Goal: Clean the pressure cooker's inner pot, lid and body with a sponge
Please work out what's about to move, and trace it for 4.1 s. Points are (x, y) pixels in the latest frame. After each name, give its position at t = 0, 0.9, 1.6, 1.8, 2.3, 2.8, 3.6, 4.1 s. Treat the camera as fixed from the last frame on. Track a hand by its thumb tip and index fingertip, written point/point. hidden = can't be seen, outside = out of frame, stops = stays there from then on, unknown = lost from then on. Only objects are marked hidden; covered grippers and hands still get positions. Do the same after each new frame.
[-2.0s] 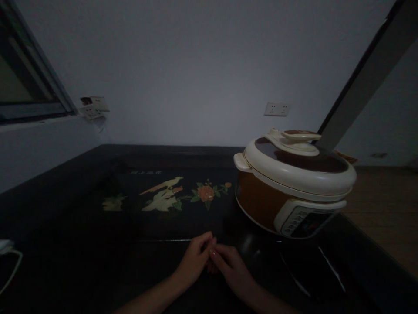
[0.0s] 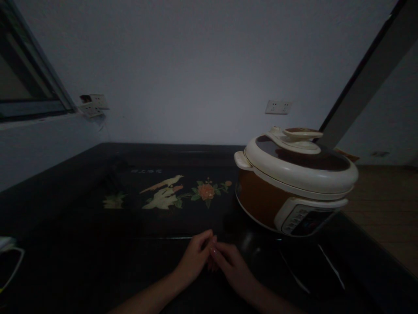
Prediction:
left hand: (219, 237)/(213, 251) (219, 236)/(213, 250) (220, 237)/(213, 250) (219, 237)/(213, 251) (220, 237)/(213, 250) (220, 236)/(213, 251) (219, 236)/(212, 249) (219, 226)/(215, 241)
right hand: (210, 246)/(209, 264) (210, 247)/(209, 265) (210, 248)/(209, 265) (210, 247)/(209, 266) (209, 247)/(208, 264) (210, 248)/(209, 266) (209, 247)/(209, 265) (230, 251)/(221, 260)

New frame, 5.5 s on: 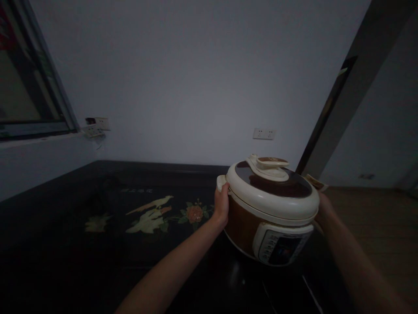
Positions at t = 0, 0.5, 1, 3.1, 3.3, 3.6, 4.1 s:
brown and cream pressure cooker: (270, 213) (244, 215) (213, 218) (113, 204) (116, 203) (118, 200) (117, 197)

